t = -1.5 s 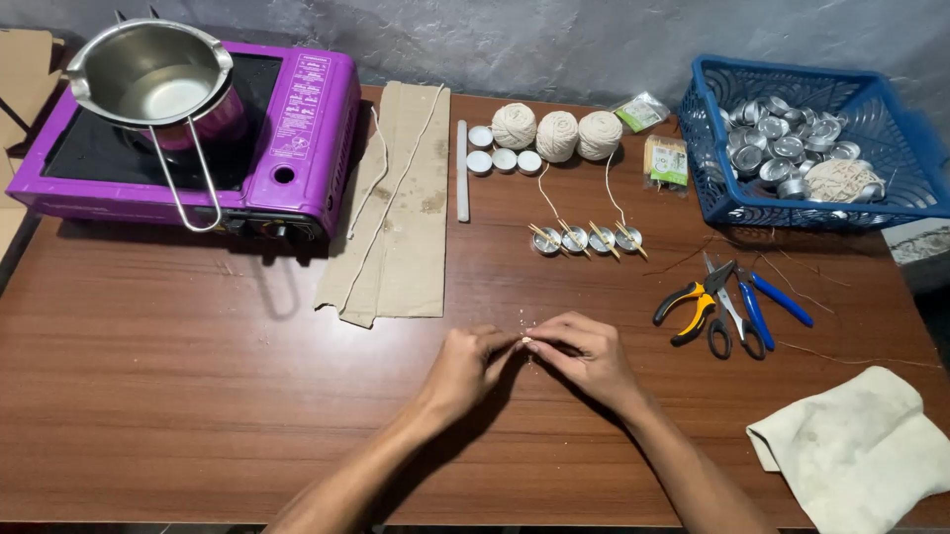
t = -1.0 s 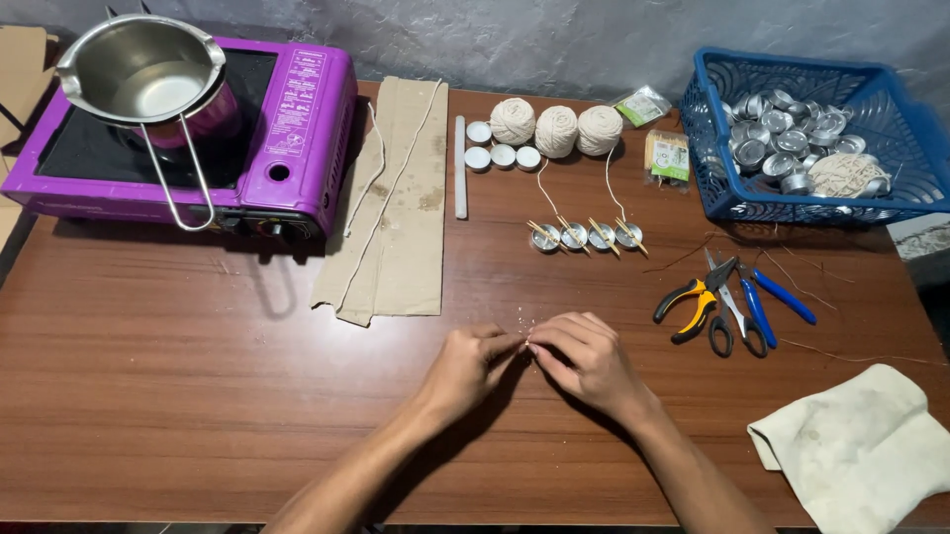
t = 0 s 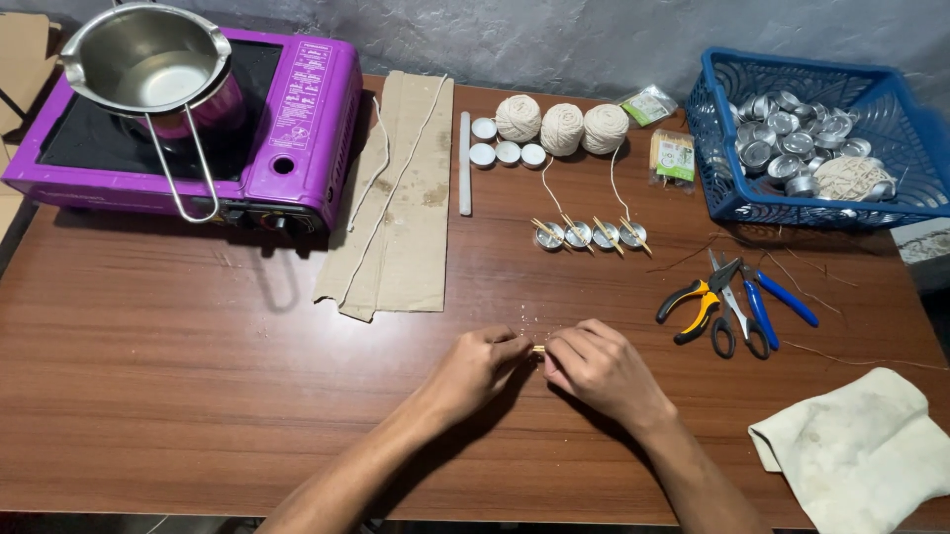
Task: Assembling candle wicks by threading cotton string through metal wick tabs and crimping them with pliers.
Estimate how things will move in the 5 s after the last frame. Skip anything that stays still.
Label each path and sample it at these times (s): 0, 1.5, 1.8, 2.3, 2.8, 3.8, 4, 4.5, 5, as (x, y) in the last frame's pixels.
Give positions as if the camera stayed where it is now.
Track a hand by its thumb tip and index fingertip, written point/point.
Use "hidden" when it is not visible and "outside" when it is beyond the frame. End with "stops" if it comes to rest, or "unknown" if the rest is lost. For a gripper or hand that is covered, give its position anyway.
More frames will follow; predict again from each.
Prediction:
left hand: (529, 363)/(534, 357) (521, 360)/(524, 352) (521, 353)/(523, 356) (523, 351)/(526, 356) (522, 355)/(520, 355) (515, 358)/(518, 349) (507, 350)/(513, 352) (503, 360)/(525, 336) (532, 360)/(521, 359)
right hand: (544, 355)/(555, 355) (538, 343)/(530, 339) (534, 341)/(523, 335) (541, 339)/(529, 332) (542, 345)/(532, 341) (547, 345)/(545, 343) (547, 344)/(547, 344) (549, 344)/(551, 343) (544, 350)/(542, 342)

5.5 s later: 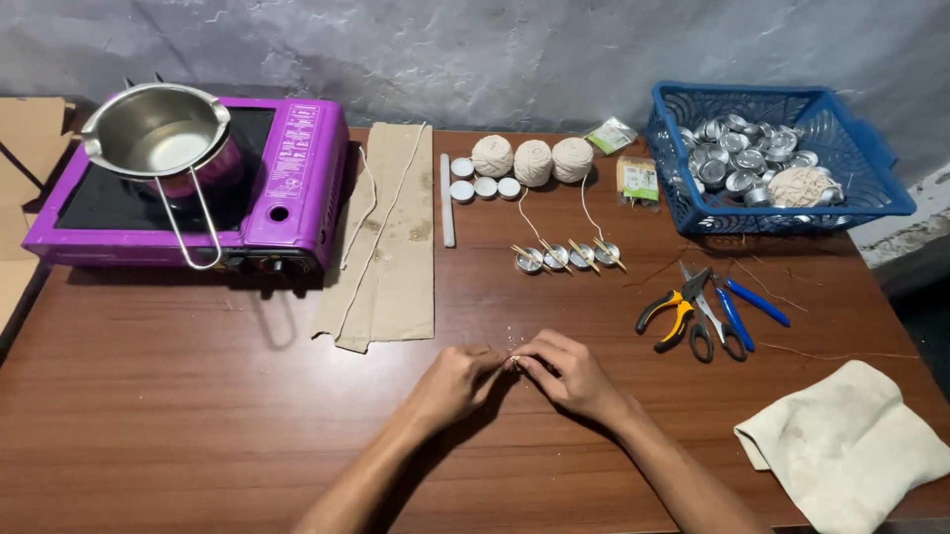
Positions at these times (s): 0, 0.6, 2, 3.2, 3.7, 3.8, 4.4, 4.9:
left hand: (506, 375)/(514, 377) (510, 365)/(517, 372) (515, 374)/(516, 385) (512, 371)/(528, 361) (514, 367)/(517, 367) (512, 367)/(524, 361) (514, 373)/(518, 369) (511, 366)/(515, 364)
right hand: (520, 359)/(510, 355) (517, 367)/(516, 345) (625, 298)/(617, 275) (630, 152)/(632, 155) (627, 155)/(633, 153) (627, 158)/(632, 154) (640, 147)/(635, 146) (648, 126)/(641, 131)

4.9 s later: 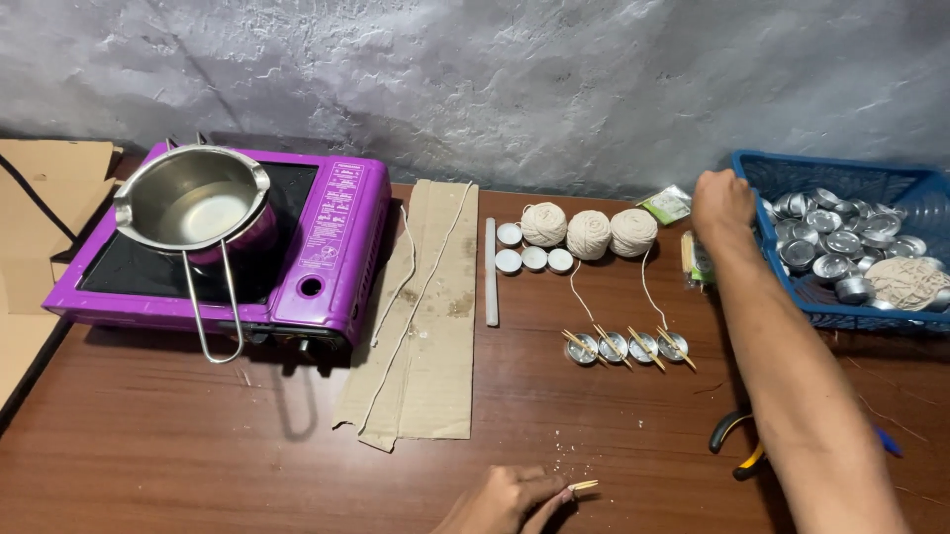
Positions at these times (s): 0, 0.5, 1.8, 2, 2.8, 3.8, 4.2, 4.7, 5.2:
small wooden sticks clamping a wick: (582, 485) (572, 484) (560, 480) (560, 478) (570, 477) (567, 483) (572, 489) (566, 484) (563, 489)
left hand: (568, 495)/(572, 487) (567, 494)/(591, 490) (555, 503)/(554, 501) (552, 498)/(554, 496) (555, 499)/(565, 496) (555, 498)/(564, 495) (558, 511)/(564, 506) (554, 502)/(558, 502) (558, 504)/(556, 511)
right hand: (722, 196)/(712, 200) (695, 309)/(692, 306) (581, 499)/(566, 461) (577, 502)/(565, 463) (576, 495)/(570, 468) (574, 488)/(570, 476) (575, 496)/(572, 490) (568, 482)/(566, 467) (578, 492)/(567, 481)

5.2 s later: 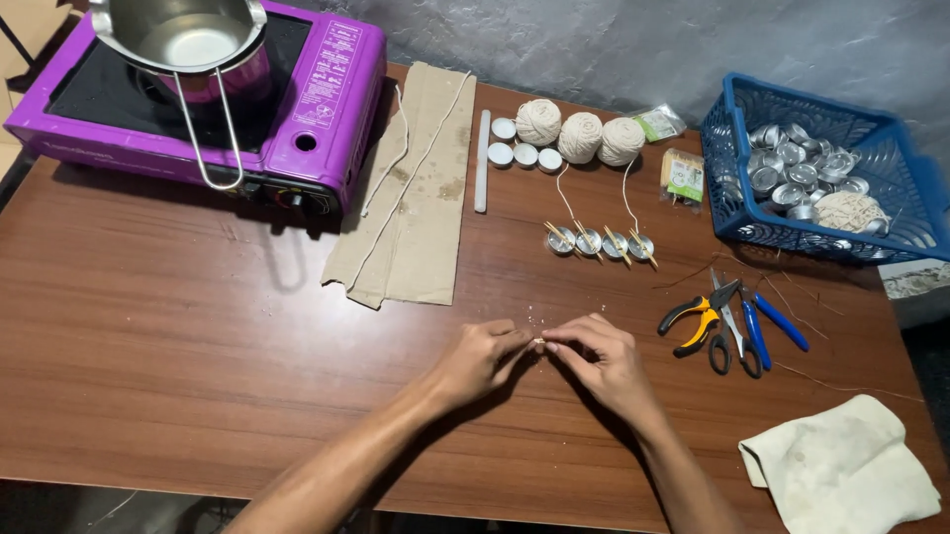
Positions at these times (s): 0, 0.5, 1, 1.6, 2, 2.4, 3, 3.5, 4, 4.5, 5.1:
left hand: (534, 351)/(531, 359) (526, 362)/(532, 351) (534, 350)/(534, 351) (535, 345)/(540, 346) (532, 342)/(535, 342) (537, 342)/(538, 339) (534, 336)/(532, 340) (527, 337)/(531, 336) (531, 341)/(523, 347) (524, 342)/(515, 352) (534, 357)/(523, 367)

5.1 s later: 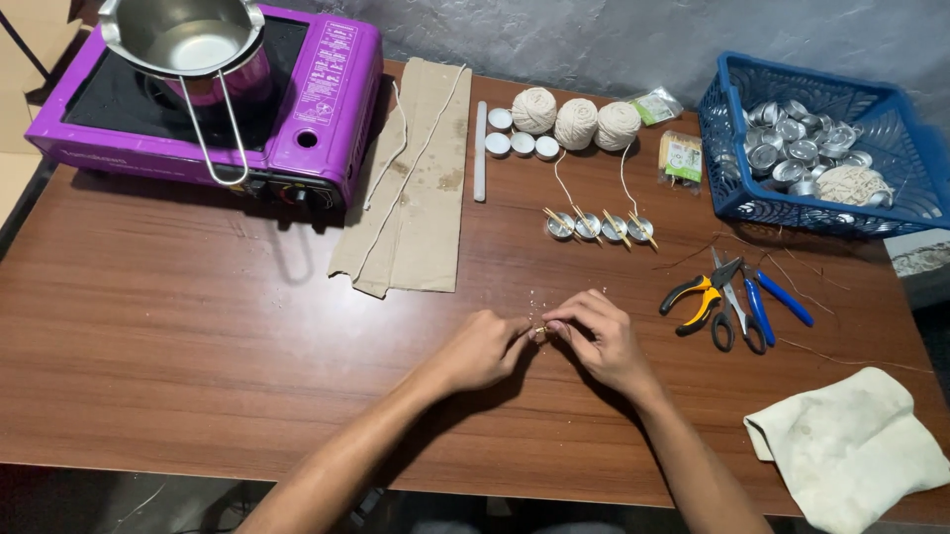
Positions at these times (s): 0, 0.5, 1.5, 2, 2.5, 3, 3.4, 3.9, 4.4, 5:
small wooden sticks clamping a wick: (540, 329) (532, 310) (538, 310) (537, 321) (550, 347) (538, 339) (535, 328) (532, 324) (538, 327) (546, 343)
thin copper wire: hidden (535, 319) (542, 318) (543, 322) (556, 346) (548, 335) (541, 327) (539, 324) (545, 329) (549, 342)
left hand: (534, 338)/(525, 349) (529, 309)/(529, 334) (529, 316)/(523, 338) (529, 322)/(528, 341) (541, 345)/(523, 362) (524, 337)/(524, 365) (525, 324)/(520, 351) (522, 323)/(518, 347) (531, 324)/(516, 345) (529, 340)/(514, 359)
right hand: (551, 321)/(545, 319) (542, 323)/(537, 317) (549, 320)/(538, 333) (542, 330)/(539, 357) (557, 332)/(553, 347) (549, 337)/(554, 340) (542, 334)/(556, 348) (540, 333)/(536, 348) (545, 337)/(545, 339) (554, 338)/(549, 333)

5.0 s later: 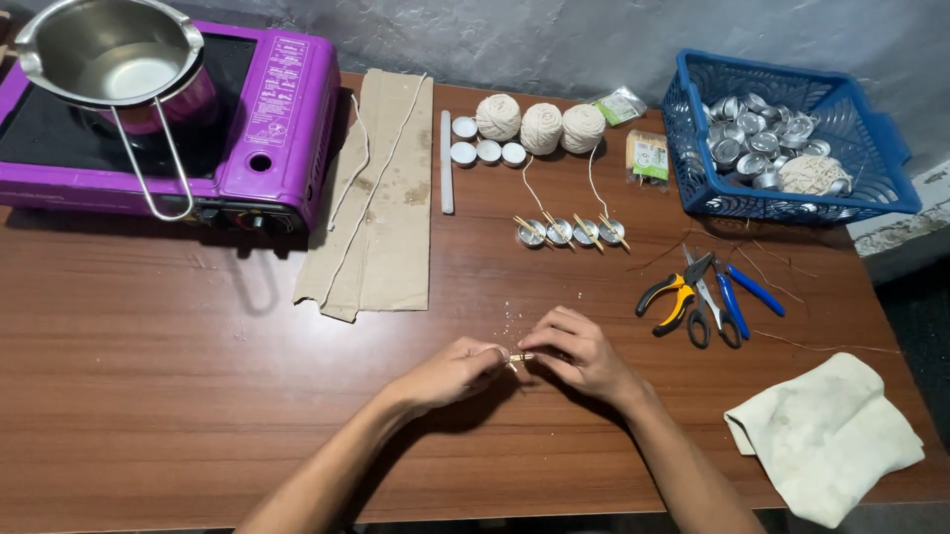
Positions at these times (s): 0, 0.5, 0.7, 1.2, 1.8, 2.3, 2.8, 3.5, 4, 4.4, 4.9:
thin copper wire: (522, 356) (525, 364) (525, 360) (525, 354) (525, 349) (529, 360) (523, 350) (516, 338) (525, 349) stops
left hand: (503, 355)/(488, 377) (503, 365)/(492, 397) (501, 361)/(488, 389) (508, 351)/(492, 381) (508, 350)/(490, 375) (509, 357)/(487, 382) (510, 370)/(491, 394) (507, 345)/(486, 371) (520, 357)/(500, 378) stops
right hand: (528, 351)/(523, 346) (529, 355)/(523, 352) (524, 362)/(525, 363) (526, 363)/(527, 361) (530, 370)/(522, 344) (521, 374)/(517, 358) (526, 376)/(531, 374) (525, 344)/(518, 335) (528, 337)/(516, 339) (516, 346)/(513, 343) (529, 335)/(527, 334)

